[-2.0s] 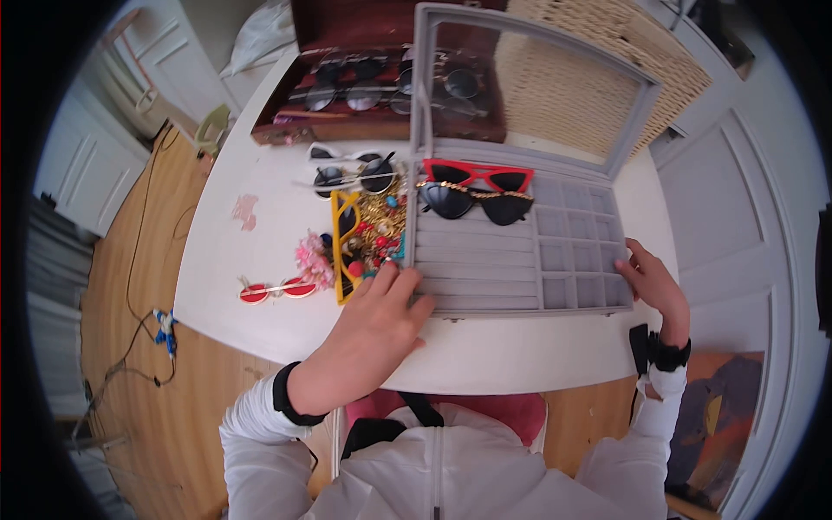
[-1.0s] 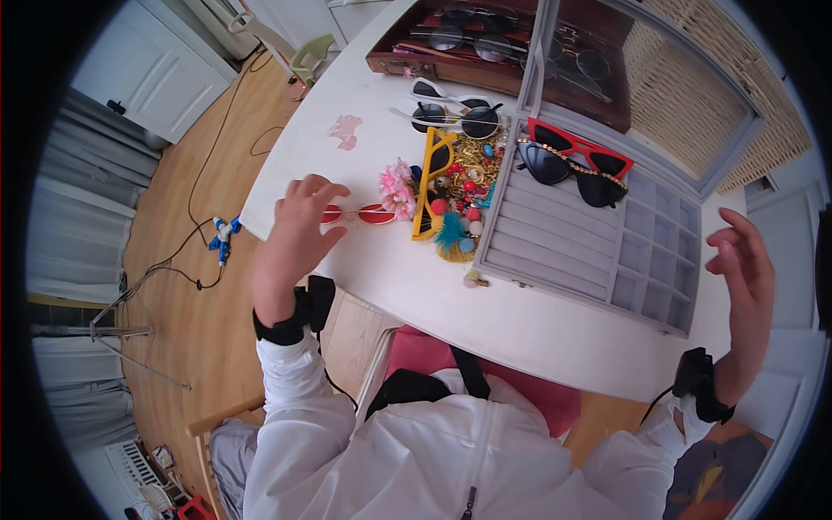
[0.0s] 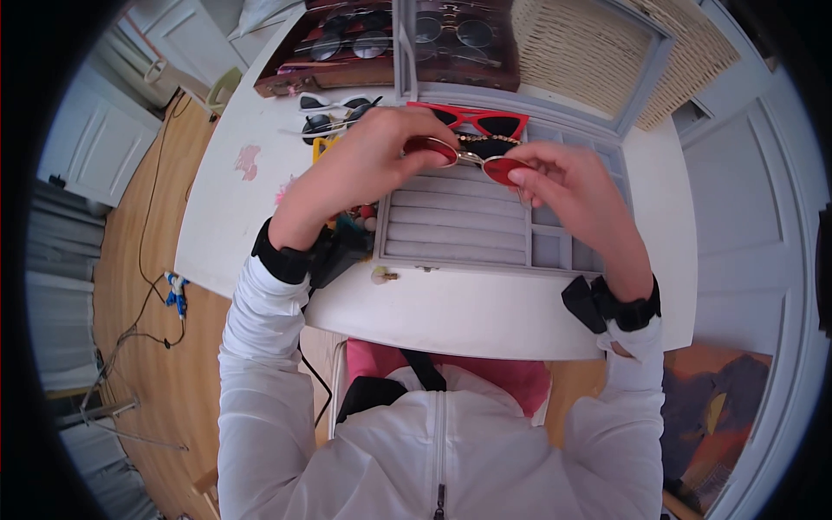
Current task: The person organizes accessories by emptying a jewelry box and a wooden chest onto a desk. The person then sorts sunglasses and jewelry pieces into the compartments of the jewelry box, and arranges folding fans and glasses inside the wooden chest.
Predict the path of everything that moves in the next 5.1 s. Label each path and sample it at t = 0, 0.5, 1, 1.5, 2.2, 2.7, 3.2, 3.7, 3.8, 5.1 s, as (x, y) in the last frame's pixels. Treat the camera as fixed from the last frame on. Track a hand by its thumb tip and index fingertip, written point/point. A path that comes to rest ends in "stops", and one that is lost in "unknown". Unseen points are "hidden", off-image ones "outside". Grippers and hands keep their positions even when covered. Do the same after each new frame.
yellow sunglasses: (322, 148) (322, 148) (322, 148) (321, 186) (277, 133) (535, 93) (472, 177) (467, 184) (468, 186) (468, 178)
left hand: (438, 163)/(449, 149) (407, 154)/(411, 144) (338, 100)/(333, 85) (313, 254)/(316, 218) (255, 188)/(246, 173) (433, 153)/(398, 57) (400, 176)/(411, 152) (399, 175)/(406, 160) (400, 176)/(406, 161) (300, 112)/(301, 89)
right hand: (515, 176)/(503, 162) (509, 168)/(511, 158) (529, 156)/(533, 136) (555, 140)/(559, 135) (547, 151)/(546, 142) (533, 145)/(522, 108) (514, 193)/(513, 166) (515, 196)/(519, 171) (515, 198)/(523, 175) (545, 164)/(552, 147)

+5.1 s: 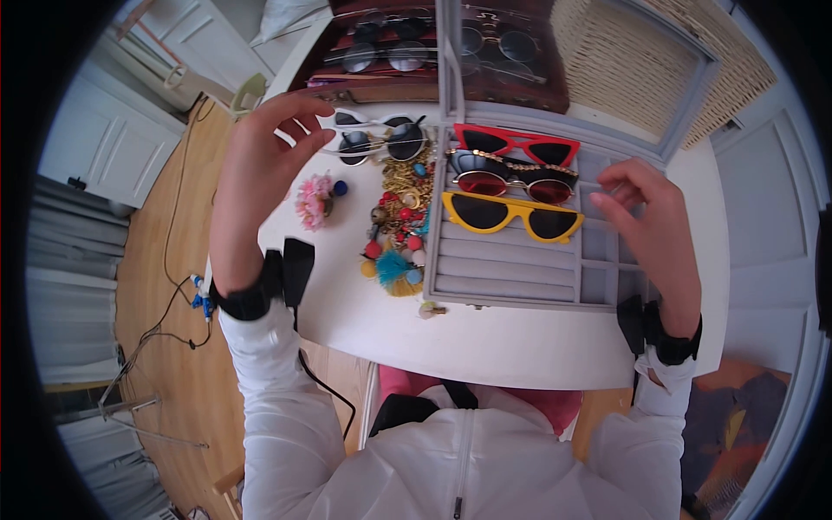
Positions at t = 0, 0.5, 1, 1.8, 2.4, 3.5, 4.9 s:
round dark metal-frame sunglasses: (380, 143) (372, 136) (376, 72) (539, 224) (517, 242) stops
white cat-eye sunglasses: (372, 121) (372, 121) (372, 121) (372, 121) (372, 121) (361, 124) (509, 276)
left hand: (338, 138)/(337, 112) (354, 144)/(357, 134) (336, 74)/(328, 71) (485, 204)/(499, 209) (455, 233)/(454, 226) (326, 143)/(318, 135) (449, 275)/(454, 250)
right hand: (597, 203)/(605, 185) (604, 189)/(611, 180) (608, 184)/(613, 164) (577, 253)/(578, 224) (565, 253)/(576, 238) (609, 197)/(614, 187) (571, 283)/(572, 262)

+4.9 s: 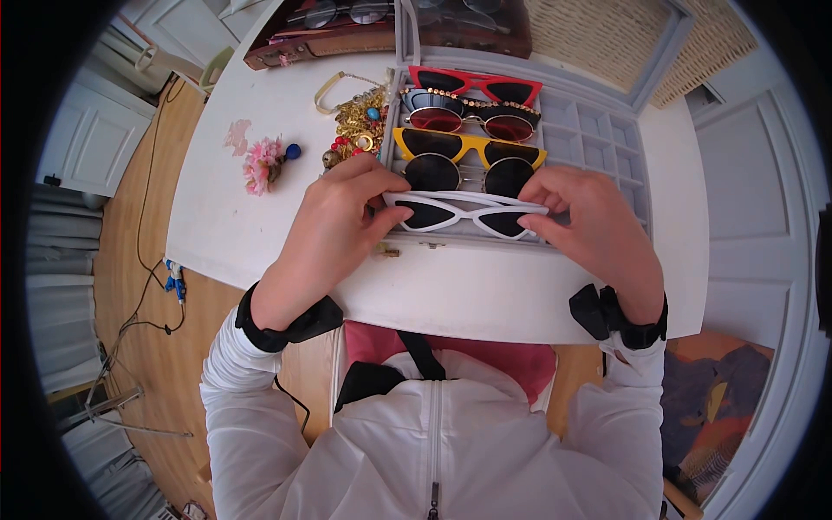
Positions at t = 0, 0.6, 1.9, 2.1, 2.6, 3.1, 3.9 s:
gold LOVE bracelet: (343, 88) (341, 84) (511, 176) (508, 179) (520, 218) (511, 213) (502, 242)
left hand: (398, 215)/(403, 188) (316, 111)/(318, 93) (517, 137)/(519, 84) (473, 142)/(492, 98) (480, 245)/(517, 187) (466, 194)/(477, 206) (455, 210)/(425, 240)
right hand: (533, 223)/(534, 201) (560, 176)/(564, 161) (554, 262)/(538, 218) (570, 243)/(552, 214) (579, 205)/(582, 194) (556, 208)/(557, 199) (589, 207)/(587, 221)

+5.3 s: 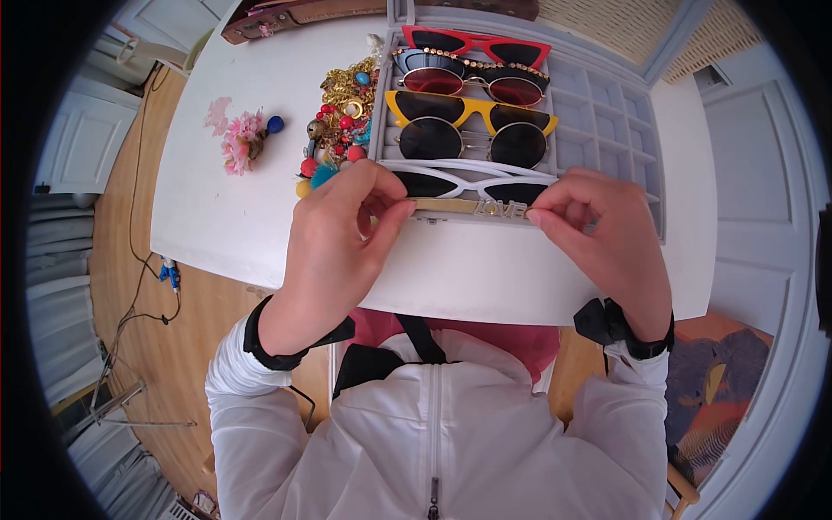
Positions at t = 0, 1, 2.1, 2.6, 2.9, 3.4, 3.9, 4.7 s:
gold LOVE bracelet: (474, 208) (472, 209) (474, 211) (479, 208) (485, 210) (497, 212) (488, 216) (488, 216)
pink flower accessory: (243, 142) (243, 142) (243, 142) (243, 142) (243, 142) (243, 142) (243, 142) (429, 55)
left hand: (404, 208)/(398, 205) (389, 210)/(386, 195) (407, 215)/(405, 198) (410, 207)/(407, 201) (421, 212)/(418, 206) (442, 210)/(440, 203) (220, 149)/(207, 137) (401, 90)/(444, 6)
right hand: (545, 216)/(549, 215) (565, 209)/(577, 212) (663, 142)/(650, 149) (662, 157)/(648, 162) (660, 162)/(645, 166) (649, 164)/(635, 169) (655, 152)/(641, 157) (594, 184)/(623, 62)

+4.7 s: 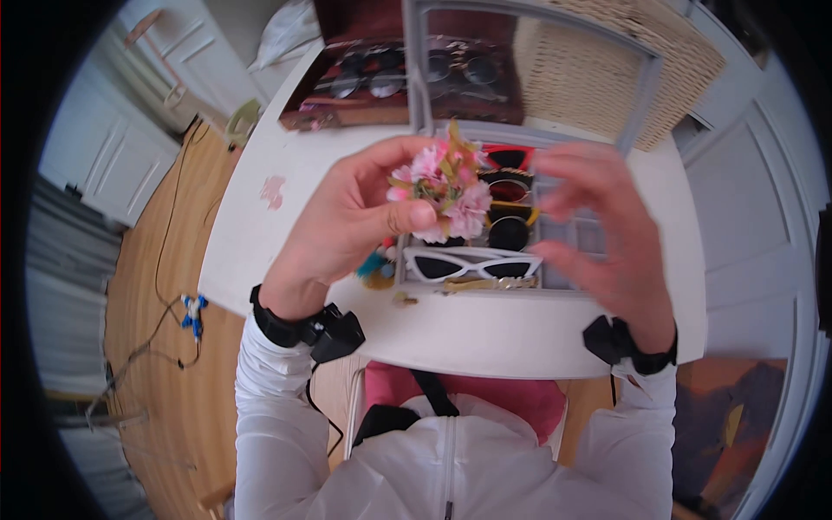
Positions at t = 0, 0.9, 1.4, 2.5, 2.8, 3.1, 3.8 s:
pink flower accessory: (442, 188) (620, 180) (621, 181) (590, 178) (575, 176) stops
dark blue ball earring: (325, 210) (325, 210) (324, 213) (576, 180) (547, 178) hidden hidden
small white pearl ornament: (402, 151) (402, 151) (402, 151) (402, 151) (401, 159) (393, 118) (554, 168)
left hand: (429, 208)/(450, 149) (346, 134)/(351, 130) (325, 219)/(319, 208) (385, 154)/(401, 127) (392, 165)/(395, 152) (391, 130)/(389, 123) (359, 181)/(363, 169)
right hand: (542, 250)/(546, 173) (621, 168)/(625, 174) (624, 168)/(628, 174) (566, 162)/(576, 159) (475, 127)/(491, 117) (395, 132)/(396, 114) (563, 167)/(565, 161)

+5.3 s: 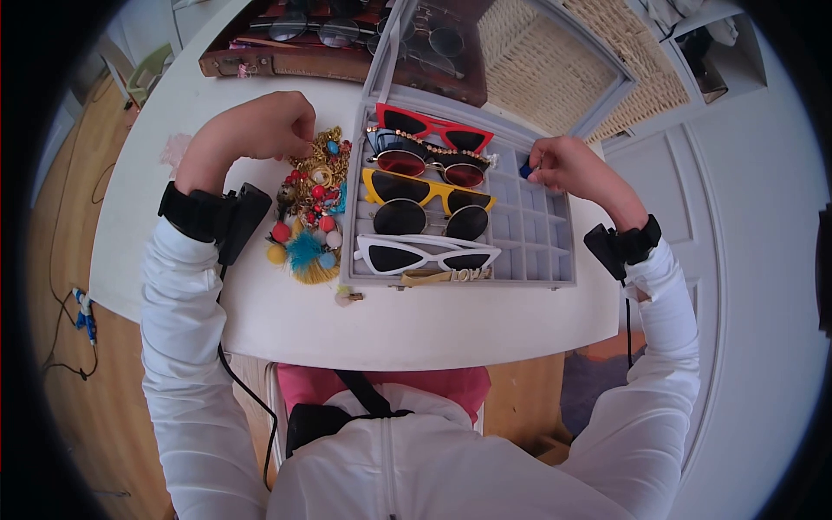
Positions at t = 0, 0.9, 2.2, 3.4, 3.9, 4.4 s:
gold chain necklace: (316, 149) (349, 48) (558, 176) hidden (536, 197) hidden
turquoise bead jewelry piece: (331, 148) (331, 148) (324, 150) (349, 84) (523, 176) (498, 188)
left hand: (300, 156)/(298, 145) (313, 13)/(343, 20) (311, 154)/(319, 145) (342, 56)/(347, 65) (316, 167)/(311, 155) (309, 166)/(309, 157)
right hand: (533, 178)/(542, 172) (345, 61)/(340, 74) (579, 164)/(568, 166) (354, 65)/(362, 62) (541, 174)/(542, 169) (522, 191)/(514, 187)

